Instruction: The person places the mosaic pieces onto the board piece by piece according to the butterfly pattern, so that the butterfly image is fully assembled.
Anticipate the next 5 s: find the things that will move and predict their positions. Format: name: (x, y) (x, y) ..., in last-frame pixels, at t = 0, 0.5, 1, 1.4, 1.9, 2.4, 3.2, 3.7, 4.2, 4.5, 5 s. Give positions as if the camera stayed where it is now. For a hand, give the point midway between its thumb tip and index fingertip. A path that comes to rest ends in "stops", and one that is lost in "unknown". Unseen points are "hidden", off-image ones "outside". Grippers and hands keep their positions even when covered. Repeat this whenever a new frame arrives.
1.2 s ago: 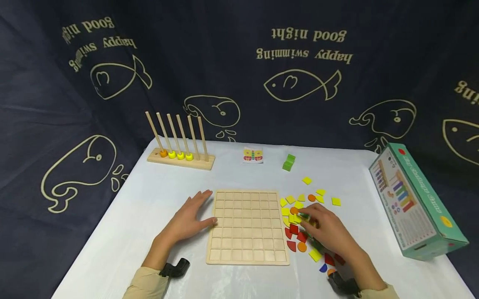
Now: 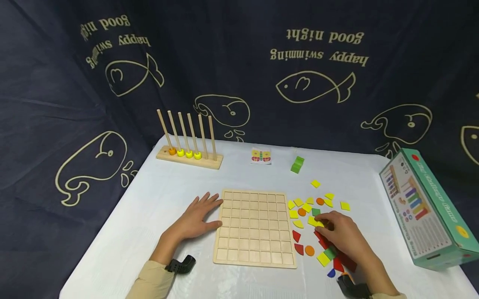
yellow quarter-circle tile: (312, 221) (306, 219) (286, 218) (287, 216) (274, 213) (247, 208) (227, 207) stops
right hand: (316, 226) (302, 221) (285, 219) (288, 217) (278, 215) (251, 208) (230, 205) (230, 207) (230, 207) (234, 206) (271, 200)

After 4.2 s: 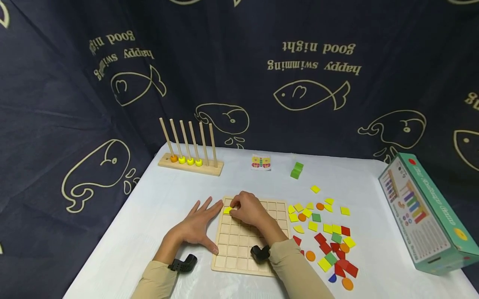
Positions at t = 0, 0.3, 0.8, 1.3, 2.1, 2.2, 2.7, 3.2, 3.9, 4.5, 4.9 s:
yellow square tile: (299, 208) (299, 208) (298, 207) (298, 206) (294, 205) (289, 205) (266, 206) (246, 207) (236, 210) stops
right hand: (231, 212) (235, 210) (271, 204) (298, 205) (295, 208) (291, 207) (267, 208) (247, 209) (236, 211) (256, 207) (281, 206)

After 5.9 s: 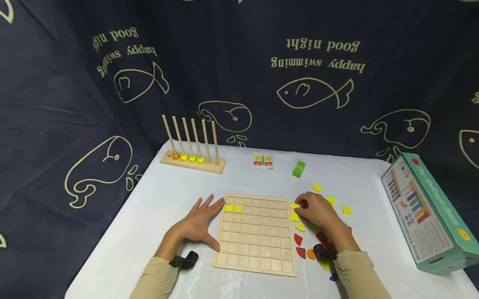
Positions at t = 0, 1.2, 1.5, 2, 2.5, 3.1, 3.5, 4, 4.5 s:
yellow quarter-circle tile: (294, 206) (293, 203) (281, 202) (251, 209) (246, 209) stops
right hand: (297, 209) (293, 206) (282, 206) (252, 212) (247, 211) (257, 212) (285, 210) (304, 216) (300, 217)

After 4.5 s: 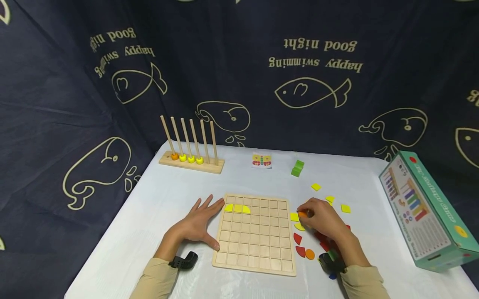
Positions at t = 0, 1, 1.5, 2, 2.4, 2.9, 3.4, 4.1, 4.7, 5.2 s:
orange round tile: (302, 214) (267, 207) (257, 210) stops
yellow quarter-circle tile: (309, 203) (309, 203) (309, 203) (309, 203) (309, 203) (308, 202) (306, 203) (302, 204) (280, 208) (266, 211)
right hand: (299, 216) (265, 209) (254, 211) (254, 213) (272, 210) (306, 205) (308, 206) (304, 206) (282, 209) (267, 212)

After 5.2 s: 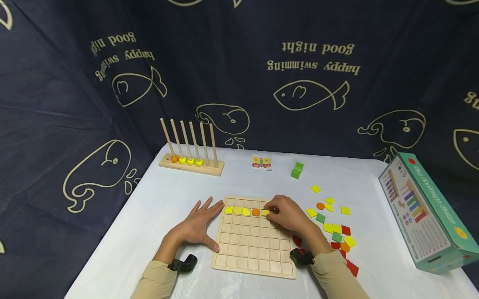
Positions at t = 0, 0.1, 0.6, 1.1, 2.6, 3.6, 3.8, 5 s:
yellow square tile: (315, 189) (315, 189) (315, 189) (315, 189) (311, 196) (274, 213) stops
right hand: (266, 214) (265, 215) (269, 216) (287, 209) (312, 197) (273, 216) (272, 217) (330, 200)

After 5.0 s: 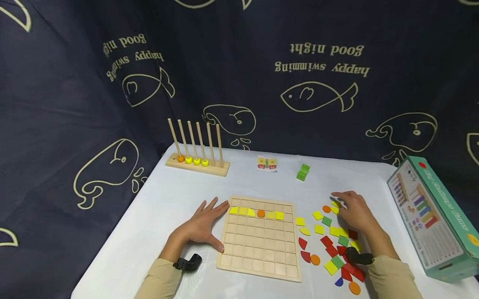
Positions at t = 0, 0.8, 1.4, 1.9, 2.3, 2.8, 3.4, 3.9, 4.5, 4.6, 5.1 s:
yellow quarter-circle tile: (335, 205) (335, 210) (317, 208) (295, 213) (290, 216) stops
yellow square tile: (317, 215) (317, 215) (317, 215) (317, 215) (317, 215) (317, 215) (317, 215) (317, 215) (315, 215) (314, 215) (295, 212)
right hand: (337, 203) (336, 213) (316, 212) (294, 217) (289, 218) (290, 216) (316, 215) (332, 217) (315, 218) (314, 217) (297, 214)

